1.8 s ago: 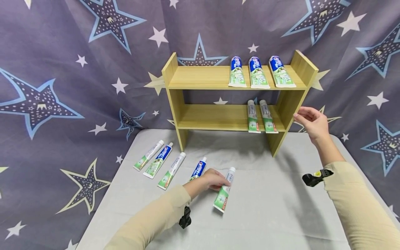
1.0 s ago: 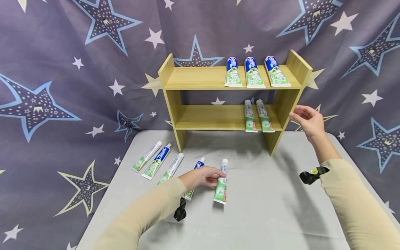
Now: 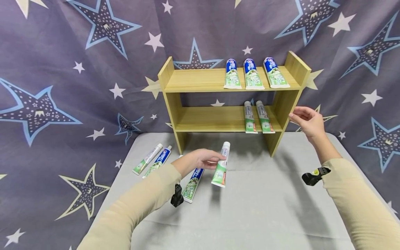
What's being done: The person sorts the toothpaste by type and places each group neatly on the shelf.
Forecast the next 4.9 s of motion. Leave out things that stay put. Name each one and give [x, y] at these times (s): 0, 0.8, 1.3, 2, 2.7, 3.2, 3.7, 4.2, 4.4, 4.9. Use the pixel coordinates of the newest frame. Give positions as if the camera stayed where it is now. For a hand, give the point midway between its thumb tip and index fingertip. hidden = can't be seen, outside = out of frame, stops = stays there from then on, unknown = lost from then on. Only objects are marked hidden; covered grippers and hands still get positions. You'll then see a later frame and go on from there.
white and green toothpaste tube: [222, 165] [230, 135] [236, 120] stops
left hand: [220, 159] [227, 130] [228, 115] [232, 116] [227, 116] [213, 133] [199, 156] [194, 168] [193, 171] [192, 176]

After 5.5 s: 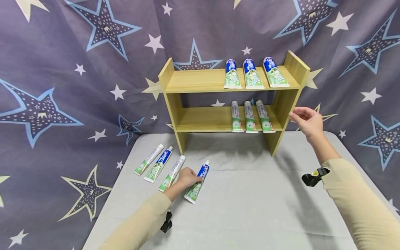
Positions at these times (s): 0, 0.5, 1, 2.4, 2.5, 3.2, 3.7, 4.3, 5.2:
blue and green Crest toothpaste tube: [198, 181] [202, 185] [206, 181] [208, 168] [207, 167] [204, 154] [201, 140] [201, 126] [204, 100]
left hand: [196, 178] [198, 181] [202, 178] [204, 165] [204, 163] [201, 150] [198, 136] [197, 121] [202, 96]

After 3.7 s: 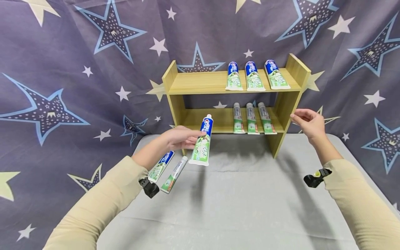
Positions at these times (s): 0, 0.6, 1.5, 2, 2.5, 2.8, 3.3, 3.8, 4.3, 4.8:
blue and green Crest toothpaste tube: [203, 140] [203, 126] [206, 101] [208, 86] [211, 82] [212, 79] stops
left hand: [200, 137] [199, 121] [204, 97] [205, 83] [209, 78] [208, 74] [204, 70] [202, 71] [202, 73] [201, 77]

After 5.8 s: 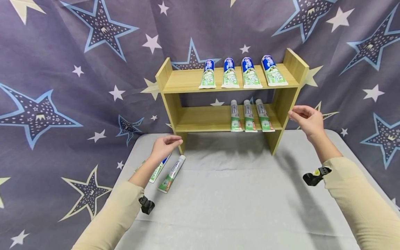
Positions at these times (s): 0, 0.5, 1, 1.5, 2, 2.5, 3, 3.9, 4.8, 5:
white and green toothpaste tube: [173, 174] [173, 174] [173, 174] [173, 174] [174, 174] [184, 180] [198, 184] [208, 169] [215, 153] [215, 149]
left hand: [178, 139] [174, 156] [172, 165] [172, 169] [173, 171] [182, 176] [196, 179] [206, 165] [213, 149] [213, 146]

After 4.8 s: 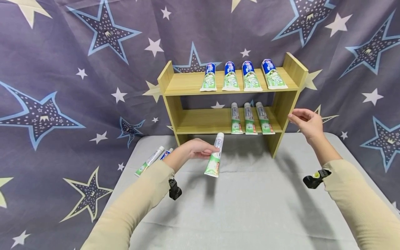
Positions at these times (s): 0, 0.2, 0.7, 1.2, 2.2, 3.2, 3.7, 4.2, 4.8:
white and green toothpaste tube: [216, 155] [216, 151] [218, 139] [220, 130] [223, 119] stops
left hand: [213, 151] [214, 148] [214, 136] [214, 127] [219, 117] [198, 144] [174, 157] [162, 161] [156, 162]

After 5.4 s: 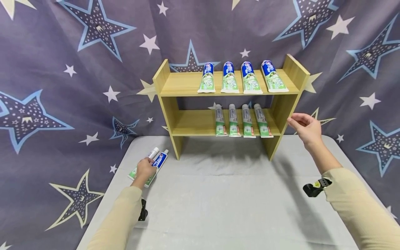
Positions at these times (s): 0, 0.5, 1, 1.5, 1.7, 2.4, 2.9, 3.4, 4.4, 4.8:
blue and green Crest toothpaste tube: [155, 167] [155, 168] [158, 169] [159, 171] [160, 173] [166, 180] [177, 180] [183, 177] [186, 171] [186, 164]
left hand: [151, 165] [151, 167] [155, 168] [156, 168] [157, 169] [163, 175] [173, 175] [178, 172] [182, 166] [181, 158]

